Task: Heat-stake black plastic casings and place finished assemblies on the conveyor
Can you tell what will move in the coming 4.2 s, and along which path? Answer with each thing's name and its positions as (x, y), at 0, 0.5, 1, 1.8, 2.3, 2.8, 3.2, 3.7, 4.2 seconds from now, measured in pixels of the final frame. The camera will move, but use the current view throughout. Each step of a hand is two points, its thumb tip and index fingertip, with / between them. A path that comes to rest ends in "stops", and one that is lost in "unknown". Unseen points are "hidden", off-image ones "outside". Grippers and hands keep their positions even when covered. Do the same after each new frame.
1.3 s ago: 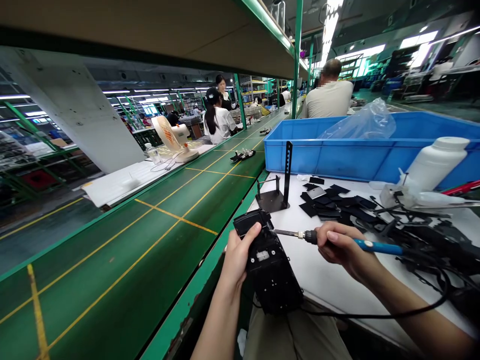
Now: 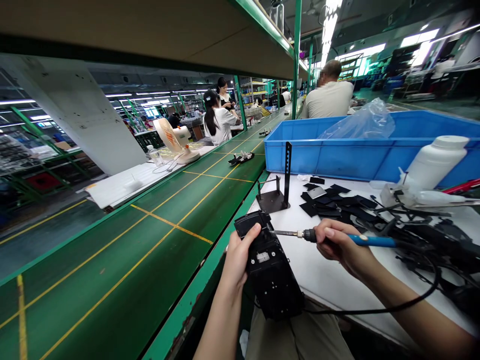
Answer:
blue-handled soldering iron: (343, 238) (350, 236) (349, 237) (361, 231) (265, 212) stops
black and white plastic assembly: (269, 265) (274, 270) (274, 271) (268, 268) (231, 231) (302, 243) (314, 260) (325, 263) (323, 262)
small flat black plastic piece: hidden hidden hidden hidden hidden hidden (308, 182) (373, 260) (369, 290)
left hand: (260, 224)/(263, 222) (268, 226)/(268, 222) (269, 228)/(268, 224) (259, 225)/(260, 221) (236, 209)/(220, 186) (334, 260)/(367, 254) (357, 273)/(353, 269) (368, 289)/(357, 283) (368, 301)/(350, 291)
right hand: (322, 229)/(322, 242) (328, 227)/(326, 239) (328, 227)/(327, 239) (342, 219)/(339, 232) (266, 210)/(264, 206) (313, 192)/(314, 186) (309, 189)/(311, 186) (395, 264)/(377, 259) (395, 309)/(371, 296)

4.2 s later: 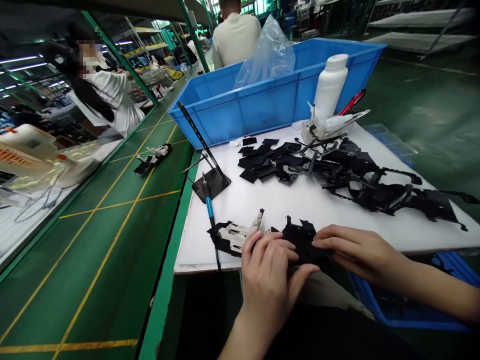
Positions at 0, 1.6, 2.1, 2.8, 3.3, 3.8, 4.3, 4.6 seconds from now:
small flat black plastic piece: (312, 243) hidden hidden (321, 247) (325, 253) stops

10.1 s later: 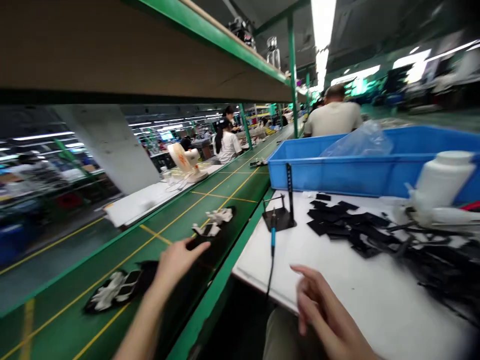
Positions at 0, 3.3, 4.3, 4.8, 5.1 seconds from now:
black and white plastic assembly: (211, 226) hidden (204, 273) (264, 274) (272, 282)
long black plastic side frame: hidden outside (349, 273) (343, 285) (342, 268)

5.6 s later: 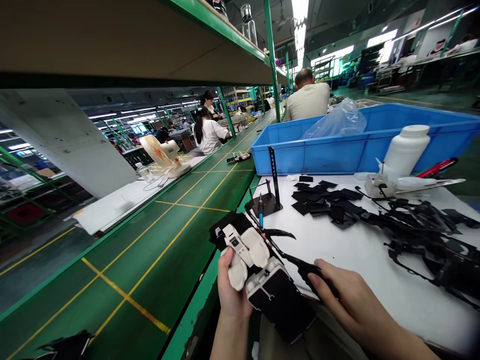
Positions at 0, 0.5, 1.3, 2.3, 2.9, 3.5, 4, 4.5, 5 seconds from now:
blue-handled soldering iron: (261, 215) (261, 215) (261, 215) (261, 215) (261, 215) (261, 215) (260, 214) (271, 214) (307, 222)
black and white plastic assembly: (259, 275) (258, 275) (272, 272) (278, 282) (247, 259) (202, 254) (174, 251) (223, 235) (242, 236)
long black plastic side frame: (291, 258) (291, 264) (295, 267) (303, 281) (273, 263) (246, 261) hidden hidden hidden
left hand: (235, 247)/(244, 243) (233, 251)/(241, 247) (240, 240)/(268, 237) (253, 246)/(269, 241) (214, 229)/(244, 223) unknown
right hand: (313, 279)/(316, 290) (313, 286)/(315, 299) (302, 233)/(290, 225) (284, 224)/(284, 227) (280, 274)/(273, 272) (249, 260)/(254, 270) (256, 224)/(252, 224) (272, 219)/(265, 220) (293, 222)/(294, 217)

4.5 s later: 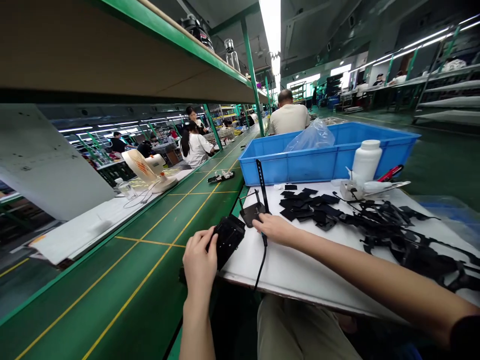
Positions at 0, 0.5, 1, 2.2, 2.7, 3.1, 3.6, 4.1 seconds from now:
blue-handled soldering iron: (263, 222) (294, 226) (306, 230) (307, 224) (307, 223) (306, 223) (319, 217) (291, 247)
black and white plastic assembly: (217, 246) (236, 246) (244, 246) (245, 246) (246, 247) (246, 248) (246, 247) (252, 255)
left hand: (216, 235)/(217, 229) (242, 235)/(246, 229) (254, 239)/(258, 233) (256, 239)/(260, 235) (256, 239)/(260, 235) (256, 239)/(260, 235) (259, 240)/(259, 237) (253, 245)/(254, 235)
right hand: (264, 227)/(258, 229) (284, 227)/(284, 223) (294, 227)/(295, 227) (296, 219)/(309, 224) (296, 219)/(308, 223) (295, 219)/(307, 223) (304, 211)/(307, 213) (280, 241)/(277, 241)

